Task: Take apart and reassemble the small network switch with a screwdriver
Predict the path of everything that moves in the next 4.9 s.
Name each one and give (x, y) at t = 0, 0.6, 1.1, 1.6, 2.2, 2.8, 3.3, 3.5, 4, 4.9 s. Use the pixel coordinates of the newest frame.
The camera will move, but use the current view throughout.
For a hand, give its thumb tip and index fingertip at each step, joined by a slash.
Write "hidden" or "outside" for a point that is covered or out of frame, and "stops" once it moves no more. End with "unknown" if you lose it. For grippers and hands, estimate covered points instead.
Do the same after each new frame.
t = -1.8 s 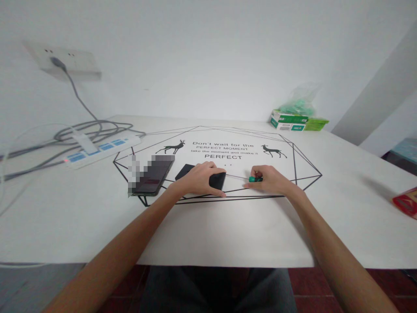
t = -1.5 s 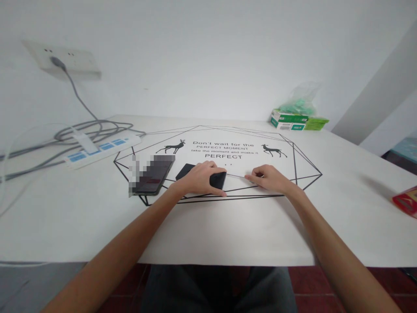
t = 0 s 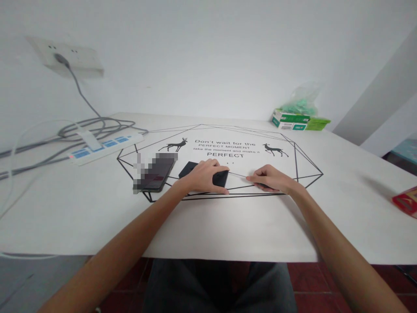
right hand: (245, 179)/(261, 188) (247, 183)/(257, 178) (250, 176)/(261, 183) (249, 180)/(257, 176) (248, 184)/(260, 181) (248, 176)/(262, 182) (249, 184)/(258, 180) stops

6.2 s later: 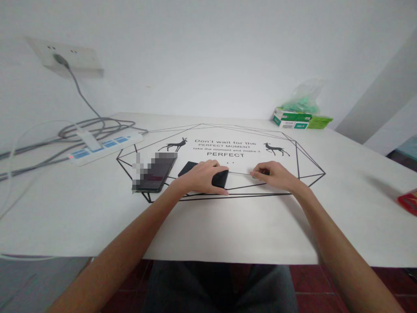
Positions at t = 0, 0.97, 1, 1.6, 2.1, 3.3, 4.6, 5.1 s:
green and black screwdriver: (257, 174) (259, 174) (259, 174) (257, 176) (259, 174) (260, 172) (256, 182) (255, 182)
left hand: (229, 195)/(229, 173) (228, 195)/(228, 173) (228, 195)/(228, 173) (228, 194)/(228, 172) (235, 182)/(230, 173) (230, 176)/(226, 163) (224, 189)/(219, 168) (224, 189)/(219, 168)
right hand: (250, 174)/(257, 181) (249, 176)/(257, 179) (249, 177)/(258, 180) (248, 182)/(258, 179) (250, 181)/(260, 180) (251, 178)/(261, 177) (250, 188)/(253, 191) (249, 189)/(252, 192)

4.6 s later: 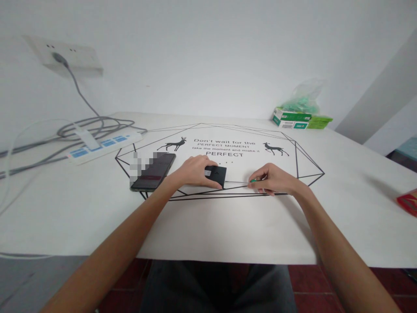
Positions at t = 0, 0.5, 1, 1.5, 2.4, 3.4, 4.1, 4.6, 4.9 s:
right hand: (248, 188)/(251, 191) (247, 188)/(250, 192) (246, 186)/(253, 192) (246, 190)/(261, 193) (246, 183)/(258, 192) (247, 185)/(262, 189) (245, 187)/(253, 187) (248, 185)/(256, 187) (247, 189)/(257, 186)

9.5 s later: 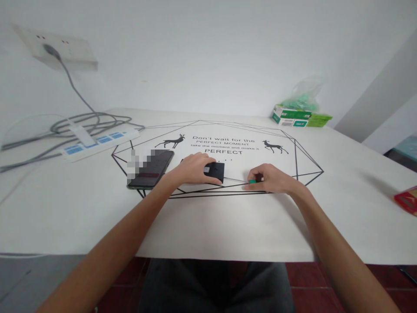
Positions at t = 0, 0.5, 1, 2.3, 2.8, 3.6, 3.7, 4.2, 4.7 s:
green and black screwdriver: (253, 182) (254, 179) (254, 179) (254, 179) (255, 177) (259, 175) stops
black network switch cover: (203, 170) (203, 170) (203, 170) (203, 170) (201, 171) (201, 171) (201, 171) (202, 171) (200, 153)
left hand: (223, 184)/(216, 165) (223, 184)/(217, 165) (223, 184)/(217, 165) (222, 184)/(216, 165) (226, 184)/(226, 170) (227, 158)/(228, 160) (226, 159)/(230, 154) (212, 185)/(217, 161) (214, 144)/(212, 140)
right hand: (246, 189)/(255, 187) (245, 180)/(253, 187) (245, 185)/(253, 186) (245, 187)/(252, 185) (247, 184)/(253, 184) (249, 181)/(256, 182) (251, 181)/(257, 182) (253, 176)/(256, 174) (249, 174)/(256, 176)

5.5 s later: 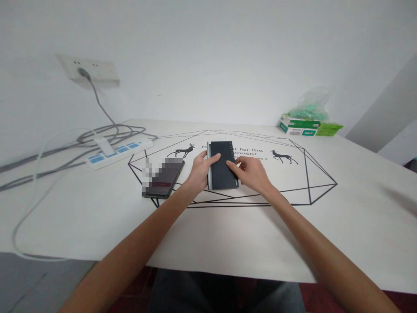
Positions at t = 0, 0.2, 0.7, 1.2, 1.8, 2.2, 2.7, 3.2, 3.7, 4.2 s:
green and black screwdriver: (273, 191) (274, 192) (274, 192) (271, 191) (266, 188) (267, 169) (242, 147) (246, 160) (243, 161) (241, 164)
black network switch cover: (223, 164) (222, 162) (248, 147) (223, 152) stops
switch base with green circuit board: (210, 166) (207, 165) (202, 171) (215, 192) (222, 193) stops
left hand: (223, 153)/(217, 151) (220, 150)/(217, 150) (218, 157)/(215, 156) (232, 188)/(231, 183) (234, 183)/(235, 183) (236, 182)/(234, 185) (234, 174)/(234, 172) (240, 181)/(241, 182) stops
right hand: (226, 162)/(232, 171) (226, 165)/(229, 168) (252, 144)/(255, 155) (224, 152)/(232, 155) (259, 183)/(270, 180) (269, 174)/(276, 178) (250, 136)/(255, 144) (243, 152)/(247, 155) (241, 152)/(247, 155) (239, 156)/(243, 156)

